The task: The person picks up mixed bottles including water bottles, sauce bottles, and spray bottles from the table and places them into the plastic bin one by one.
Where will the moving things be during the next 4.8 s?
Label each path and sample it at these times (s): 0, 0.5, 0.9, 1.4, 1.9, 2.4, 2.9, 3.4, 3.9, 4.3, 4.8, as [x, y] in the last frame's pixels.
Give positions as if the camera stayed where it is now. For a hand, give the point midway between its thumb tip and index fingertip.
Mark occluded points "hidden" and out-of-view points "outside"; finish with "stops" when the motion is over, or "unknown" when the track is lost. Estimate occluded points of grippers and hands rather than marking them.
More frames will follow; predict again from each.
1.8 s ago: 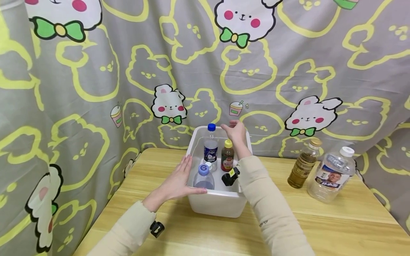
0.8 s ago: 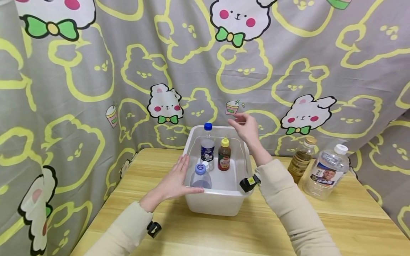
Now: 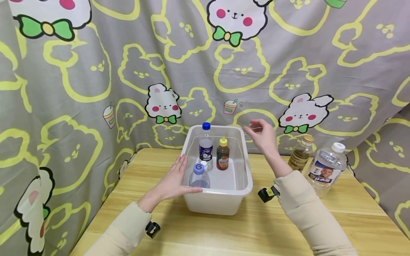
right hand: [248, 125] [262, 132] [275, 138] [289, 147] [309, 153] [324, 155] [338, 155] [342, 152] [342, 148] stops

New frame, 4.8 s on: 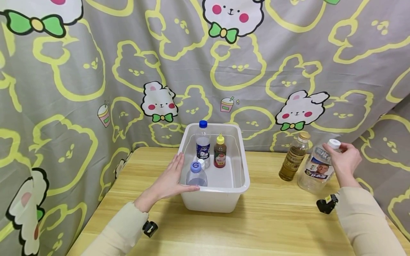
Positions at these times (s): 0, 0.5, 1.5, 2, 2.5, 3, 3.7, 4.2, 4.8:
large clear water bottle with white cap: [318, 167] [318, 168] [317, 174] [315, 177] [310, 180] [304, 180] [290, 173] hidden [272, 147]
right hand: [336, 145] [336, 144] [334, 150] [333, 154] [329, 155] [323, 154] [311, 146] [312, 131] [298, 114]

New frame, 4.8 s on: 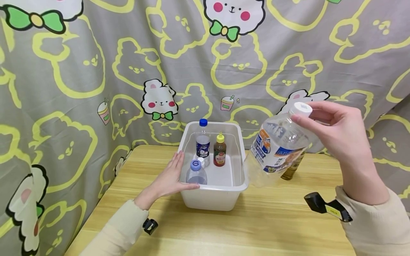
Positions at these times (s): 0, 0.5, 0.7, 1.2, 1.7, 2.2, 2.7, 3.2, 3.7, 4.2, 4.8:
large clear water bottle with white cap: [277, 145] [259, 134] [250, 131] [237, 132] [232, 138] [227, 146] [226, 153] [225, 156] [223, 157] stops
right hand: [299, 113] [273, 101] [264, 100] [248, 101] [240, 109] [233, 121] [230, 128] [228, 131] [226, 133] [225, 135] [225, 137]

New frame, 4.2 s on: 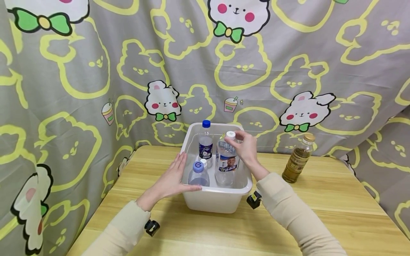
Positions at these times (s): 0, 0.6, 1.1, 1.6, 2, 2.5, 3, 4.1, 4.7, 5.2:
right hand: [229, 136] [229, 139] [228, 139] [227, 139] [228, 139] [234, 141] [242, 144] [270, 151] [284, 151] [297, 149]

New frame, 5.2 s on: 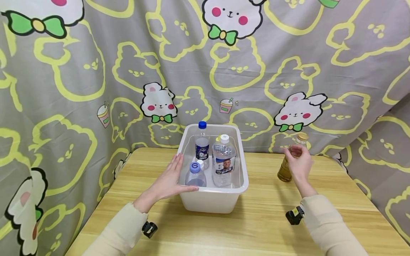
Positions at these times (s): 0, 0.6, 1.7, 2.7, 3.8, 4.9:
bottle of amber liquid with gold cap: [289, 162] [289, 162] [289, 162] [290, 159] [289, 161] [281, 164]
right hand: [291, 148] [302, 144] [304, 139] [304, 138] [304, 140] [296, 141]

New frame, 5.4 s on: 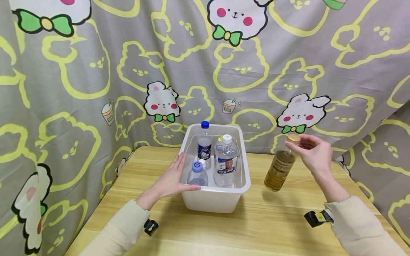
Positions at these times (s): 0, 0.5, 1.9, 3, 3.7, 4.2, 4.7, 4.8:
bottle of amber liquid with gold cap: [281, 165] [278, 165] [265, 153] [239, 153] [235, 160] [233, 165] [231, 169] [230, 169]
right hand: [293, 142] [289, 141] [276, 119] [245, 120] [239, 133] [235, 143] [233, 149] [232, 150]

